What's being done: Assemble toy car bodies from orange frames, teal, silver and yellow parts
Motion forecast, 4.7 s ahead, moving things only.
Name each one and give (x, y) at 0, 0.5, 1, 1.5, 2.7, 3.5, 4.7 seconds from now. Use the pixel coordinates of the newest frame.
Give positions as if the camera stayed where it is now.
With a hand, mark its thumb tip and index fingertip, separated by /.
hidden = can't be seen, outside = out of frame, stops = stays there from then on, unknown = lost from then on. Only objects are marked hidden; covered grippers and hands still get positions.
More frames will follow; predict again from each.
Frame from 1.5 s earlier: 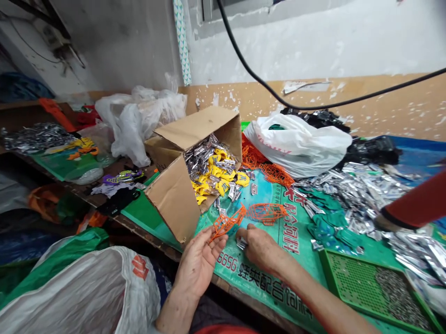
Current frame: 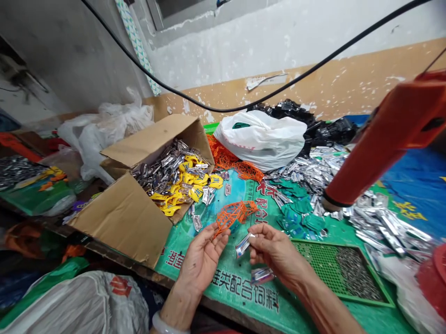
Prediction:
orange car frame with teal insert: (229, 217) (226, 222) (212, 221) (206, 219) (220, 225) (237, 233) (227, 227)
silver side part: (243, 246) (238, 251) (237, 256) (239, 259) hidden hidden hidden
left hand: (215, 230)/(216, 225) (205, 233)/(206, 228) (200, 236)/(195, 228) (199, 234)/(185, 238) (213, 237)/(210, 230) (229, 248)/(223, 243) (224, 236)/(220, 235)
right hand: (246, 236)/(250, 234) (243, 240)/(249, 240) (240, 244)/(246, 245) (241, 245)/(244, 245) (262, 236)/(255, 228) (282, 199)/(288, 196) (258, 223)/(261, 223)

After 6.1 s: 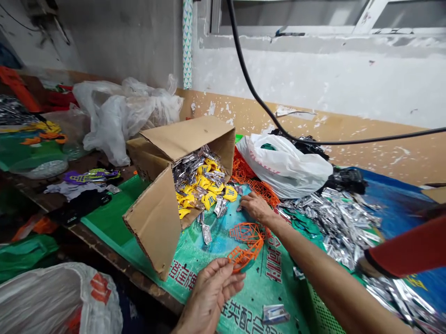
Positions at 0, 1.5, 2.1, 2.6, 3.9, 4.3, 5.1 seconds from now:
orange car frame with teal insert: (244, 254) (309, 295) (307, 304) (301, 305) (301, 314) (302, 315) (315, 323)
silver side part: (240, 206) (317, 329) outside outside outside stops
left hand: (235, 262)/(230, 264) (303, 330)/(307, 322) outside outside outside outside outside
right hand: (240, 210)/(241, 207) outside outside outside outside outside outside

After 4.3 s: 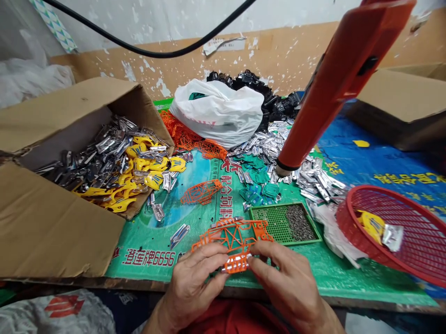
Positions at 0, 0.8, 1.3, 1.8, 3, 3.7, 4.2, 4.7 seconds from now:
orange car frame with teal insert: (232, 241) (244, 241) (241, 242) (238, 243) (226, 272) (218, 278) (225, 263) (227, 270)
silver side part: (236, 264) (241, 264) (240, 266) (241, 266) (229, 284) (223, 262) (228, 251) (228, 258)
orange electric screwdriver: (338, 85) (338, 85) (338, 85) (338, 85) (338, 85) (338, 85) (338, 85) (358, 81)
left hand: (225, 267)/(231, 262) (224, 268)/(234, 265) (226, 268)/(237, 270) (226, 268)/(237, 268) (234, 288)/(235, 295) (227, 273)/(224, 275) (225, 263)/(234, 262) (228, 269)/(225, 273)
right hand: (258, 261)/(247, 264) (262, 274)/(253, 273) (265, 274)/(252, 273) (263, 271)/(252, 270) (237, 275)/(242, 284) (228, 263)/(227, 252) (299, 173)/(290, 162) (270, 164)/(287, 158)

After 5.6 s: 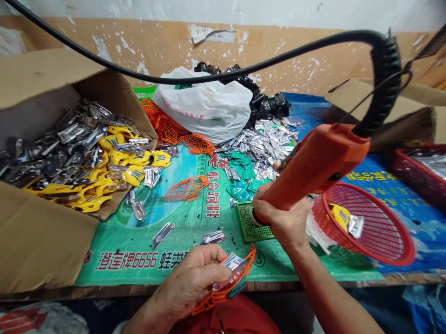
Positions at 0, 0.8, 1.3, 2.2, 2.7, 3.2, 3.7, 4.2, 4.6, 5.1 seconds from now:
orange car frame with teal insert: (229, 281) (226, 265) (224, 267) (220, 268) (221, 270) (221, 271) (224, 263) (225, 263) (225, 262) (231, 257)
silver side part: (233, 263) (230, 251) (230, 249) (229, 248) (229, 249) (228, 249) (227, 247) (226, 246) (225, 249) (231, 248)
orange electric screwdriver: (314, 169) (320, 169) (341, 199) (309, 201) (313, 205) (321, 203) (348, 174) (339, 179) (337, 179) (365, 181)
left hand: (233, 276)/(226, 276) (235, 256)/(228, 262) (232, 257)/(229, 257) (230, 257)/(228, 255) unknown
right hand: (253, 201)/(259, 198) (255, 201)/(261, 199) (267, 216)/(277, 209) (243, 233)/(271, 170) (240, 234)/(263, 176) (234, 242)/(241, 237) (267, 205)/(275, 202) (264, 207)/(272, 204) (262, 208)/(270, 207) (283, 204)/(296, 194)

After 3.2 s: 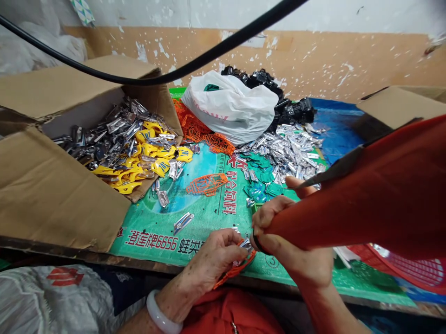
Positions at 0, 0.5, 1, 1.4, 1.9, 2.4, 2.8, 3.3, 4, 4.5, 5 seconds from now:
orange car frame with teal insert: (238, 263) (241, 256) (241, 256) (242, 255) (249, 251) (247, 250) (248, 249) stops
silver side part: (246, 244) (245, 241) (244, 241) (243, 243) (249, 243) (251, 240) (252, 239) (254, 237) stops
orange electric screwdriver: (362, 199) (386, 182) (375, 186) (372, 186) (408, 186) (359, 206) (353, 208) (347, 209) stops
left hand: (253, 253)/(246, 252) (249, 248)/(247, 253) (246, 246)/(248, 252) (243, 250)/(248, 258) (252, 250)/(257, 252) (253, 240)/(258, 253) (254, 242)/(262, 246) (253, 242)/(255, 253) (250, 240)/(245, 257) stops
right hand: (259, 233)/(266, 230) (290, 206)/(298, 204) (286, 208)/(294, 206) (284, 208)/(293, 208) (311, 205)/(326, 196) (289, 232)/(293, 222) (283, 231)/(288, 221) (279, 230)/(289, 221) stops

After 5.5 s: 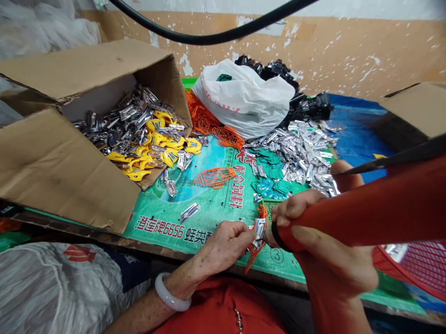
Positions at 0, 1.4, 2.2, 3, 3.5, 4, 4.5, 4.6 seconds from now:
orange car frame with teal insert: (256, 241) (254, 244) (246, 239) (148, 220) (185, 224) (189, 225) (199, 234) (212, 233)
silver side part: (259, 229) (257, 228) (241, 220) (130, 230) (170, 234) (175, 233) (184, 230) (199, 231)
orange electric screwdriver: (376, 206) (395, 210) (358, 101) stops
yellow car body shell: (192, 146) (192, 146) (192, 146) (192, 146) (192, 146) (190, 143) (203, 186) (212, 203)
right hand: (291, 222)/(301, 218) (287, 222)/(316, 181) (259, 246)/(257, 209) (199, 216)/(191, 213) (200, 175)/(197, 173) (187, 146)/(194, 144) (211, 190)/(194, 172) (229, 213)/(202, 198)

